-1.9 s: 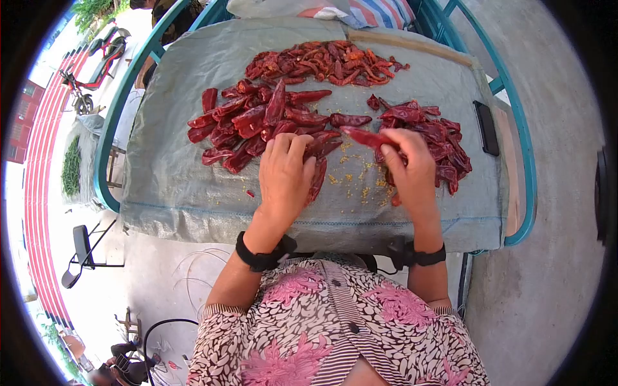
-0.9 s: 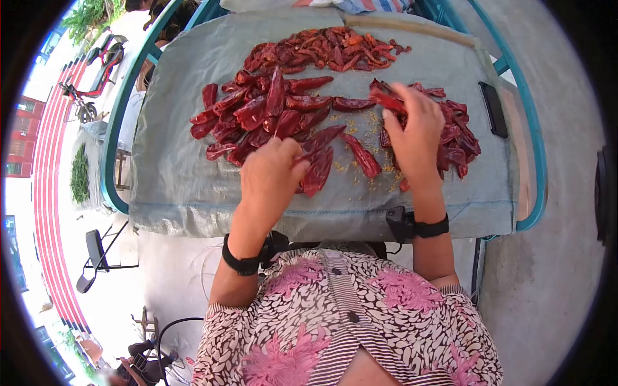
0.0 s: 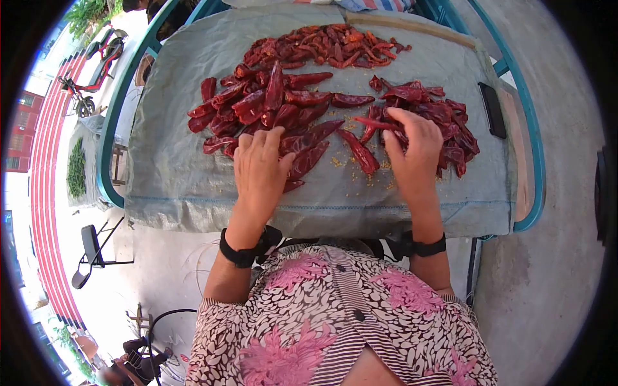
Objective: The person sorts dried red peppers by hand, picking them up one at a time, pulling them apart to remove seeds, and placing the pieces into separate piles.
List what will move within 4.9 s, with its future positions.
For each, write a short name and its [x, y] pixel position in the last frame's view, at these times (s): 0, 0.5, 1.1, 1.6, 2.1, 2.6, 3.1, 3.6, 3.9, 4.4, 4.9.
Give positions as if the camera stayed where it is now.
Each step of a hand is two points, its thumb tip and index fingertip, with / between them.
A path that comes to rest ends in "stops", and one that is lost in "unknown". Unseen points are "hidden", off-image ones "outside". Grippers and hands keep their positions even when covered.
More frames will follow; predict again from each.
slender dark red pepper: [315, 134] [335, 147] [336, 143] hidden hidden hidden hidden hidden hidden hidden hidden
broad dark red pepper: [307, 160] [308, 158] [308, 158] [308, 158] [344, 136] [353, 121] [353, 121] [353, 121] [353, 121] [353, 121] hidden
conical dark red pepper: hidden hidden hidden [290, 144] [290, 144] [309, 163] [360, 141] [342, 176] stops
small dark red pepper: [293, 184] [293, 184] [293, 184] [293, 184] [293, 184] [293, 184] [293, 177] [408, 149] [410, 159] hidden hidden
left hand: [288, 155]/[282, 131] [323, 159]/[320, 134] [313, 145]/[319, 128] [278, 167]/[279, 143] [273, 163]/[269, 146] [297, 179]/[294, 158] [285, 186]/[287, 172] [315, 138]/[317, 116] [308, 121]/[312, 101] [334, 156]/[334, 125] [287, 132]/[282, 101]
right hand: [385, 133]/[386, 118] [353, 162]/[349, 131] [357, 150]/[353, 123] [343, 157]/[334, 138] [356, 151]/[352, 126] [326, 171]/[311, 147] [360, 156]/[361, 131] [393, 139]/[395, 129] [392, 149]/[399, 139] [375, 149]/[370, 131] [330, 117]/[330, 87]

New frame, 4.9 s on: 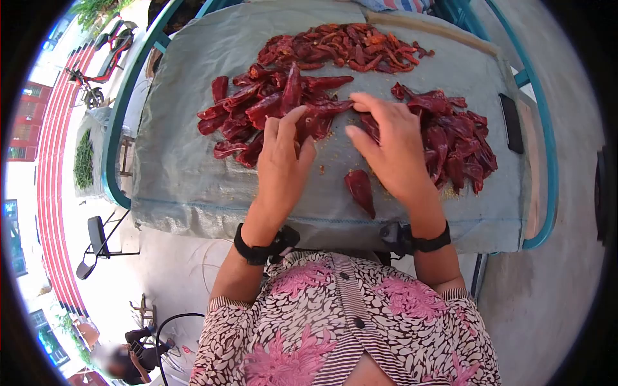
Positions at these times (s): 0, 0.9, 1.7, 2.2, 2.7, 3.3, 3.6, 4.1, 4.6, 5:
pointed dried red pepper: [309, 126] [341, 101] hidden hidden hidden hidden hidden hidden hidden hidden
long pointed red pepper: [292, 89] [292, 89] [292, 89] [292, 89] [292, 89] [294, 82] [329, 106] [332, 124] [357, 125] hidden
wide glossy red pepper: [264, 109] [264, 109] [264, 109] [264, 109] [264, 109] [264, 109] [264, 109] [264, 109] [287, 117] [299, 112]
long dark red pepper: [328, 83] [328, 83] [328, 83] [328, 83] [329, 119] hidden hidden hidden hidden hidden
left hand: [304, 142]/[300, 108] [326, 112]/[334, 98] [334, 129]/[331, 112] [315, 91]/[324, 73] [330, 131]/[334, 114] [305, 108]/[307, 87] [320, 114]/[325, 97] [320, 137]/[317, 101] [260, 118]/[265, 95] [319, 134]/[325, 117]
right hand: [352, 130]/[355, 98] [365, 113]/[355, 89] [346, 116]/[346, 106] [356, 108]/[362, 97] [358, 118]/[350, 99] [362, 114]/[354, 105] [349, 118]/[348, 101] [350, 122]/[341, 100] [369, 107]/[368, 80] [341, 130]/[335, 111]

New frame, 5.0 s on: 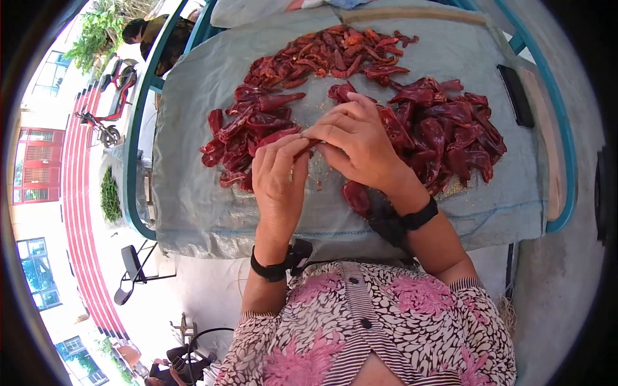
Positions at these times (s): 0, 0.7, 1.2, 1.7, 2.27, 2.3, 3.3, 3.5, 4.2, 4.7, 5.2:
wide glossy red pepper: [275, 138] [275, 138] [275, 138] [302, 149] [302, 153] [305, 153] [316, 199] [316, 199] [316, 199] [316, 199] hidden
maroon dried pepper: hidden [307, 151] [309, 135] [309, 135] [309, 135] [309, 135] [307, 160] [310, 154] hidden hidden hidden
glossy maroon pepper: hidden hidden hidden hidden hidden hidden [260, 163] [262, 164] [297, 161] [305, 163] hidden
narrow dried red pepper: hidden hidden hidden hidden hidden hidden [232, 183] [232, 183] [232, 183] [243, 161] [302, 151]
left hand: [303, 155]/[303, 139] [292, 167]/[286, 144] [274, 155]/[263, 131] [304, 164]/[294, 135] [288, 160]/[281, 153] [287, 160]/[281, 153] [302, 175]/[299, 165] [267, 174]/[257, 162] [286, 178]/[277, 162] [238, 185]/[229, 167] [298, 163]/[289, 139]
right hand: [323, 147]/[310, 132] [320, 156]/[314, 143] [327, 145]/[320, 139] [324, 148]/[306, 134] [331, 137]/[315, 125] [330, 137]/[314, 125] [324, 153]/[310, 147] [329, 146]/[316, 138] [318, 164]/[306, 143] [322, 157]/[313, 143] [319, 148]/[315, 141]

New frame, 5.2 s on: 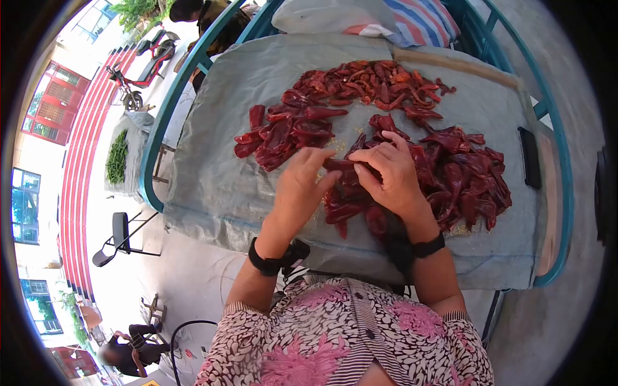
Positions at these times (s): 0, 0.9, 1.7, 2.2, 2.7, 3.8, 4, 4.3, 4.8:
narrow dried red pepper: [340, 165] [351, 175] hidden hidden hidden hidden hidden hidden hidden
dried red pepper: hidden hidden [290, 150] [325, 150] [347, 151] hidden hidden hidden hidden
left hand: [333, 174]/[332, 151] [338, 162]/[337, 146] [331, 172]/[334, 158] [311, 168]/[306, 156] [305, 133]/[310, 106] [312, 164]/[313, 144] [317, 175]/[315, 159] [329, 177]/[325, 161] [293, 162]/[287, 139]
right hand: [357, 165]/[356, 159] [361, 166]/[358, 147] [356, 169]/[353, 151] [362, 159]/[361, 138] [365, 166]/[361, 136] [374, 157]/[367, 133] [360, 161]/[355, 133] [356, 172]/[348, 160] [363, 158]/[362, 132]

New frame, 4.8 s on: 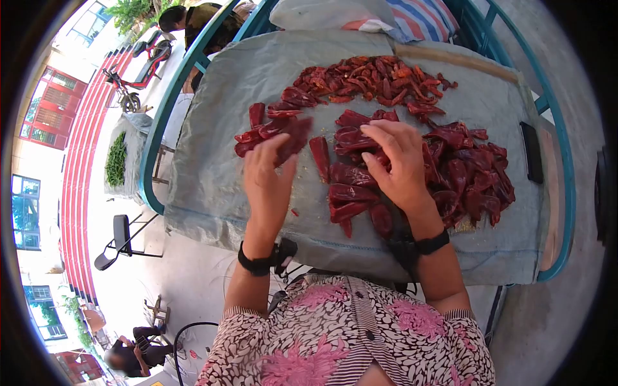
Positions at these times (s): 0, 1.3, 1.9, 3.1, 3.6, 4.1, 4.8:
dried red pepper: [293, 138] [337, 173] [340, 172] hidden hidden hidden hidden
large dark red pepper: hidden [287, 156] [287, 156] [334, 164] [331, 161] [351, 155] hidden
tapered dark red pepper: hidden [283, 135] [283, 135] [283, 135] [283, 135] [315, 128] [340, 107]
left hand: [296, 161]/[289, 138] [316, 183]/[317, 171] [269, 160]/[265, 147] [312, 187]/[315, 165] [309, 182]/[304, 160] [302, 140]/[298, 116] [289, 113]/[295, 92]
right hand: [367, 155]/[365, 129] [354, 170]/[353, 161] [356, 170]/[352, 155] [357, 169]/[352, 145] [360, 159]/[358, 138] [367, 152]/[367, 134] [372, 150]/[368, 132]

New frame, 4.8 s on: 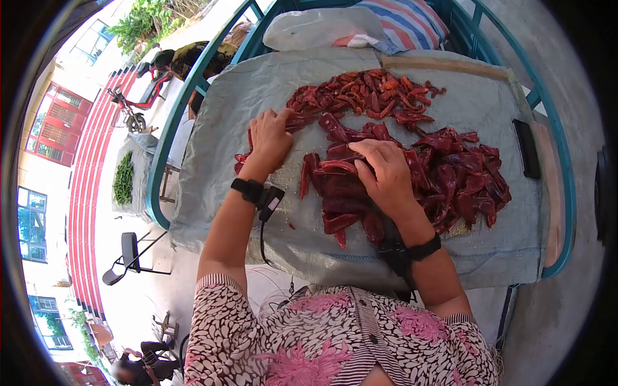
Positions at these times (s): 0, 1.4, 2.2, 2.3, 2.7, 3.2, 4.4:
dried red pepper: hidden [277, 161] [278, 155] [274, 156] [274, 176] [269, 168] [269, 162]
left hand: [284, 132]/[289, 112] [318, 223]/[320, 194] [276, 170]/[273, 156] [270, 164]/[268, 153] [266, 171]/[261, 159] [277, 185]/[273, 166] [256, 162]/[252, 147]
right hand: [360, 162]/[354, 145] [333, 194]/[334, 189] [319, 162]/[313, 143] [312, 166]/[303, 147] [304, 176]/[292, 160] [299, 168]/[287, 145] [292, 193]/[284, 178]

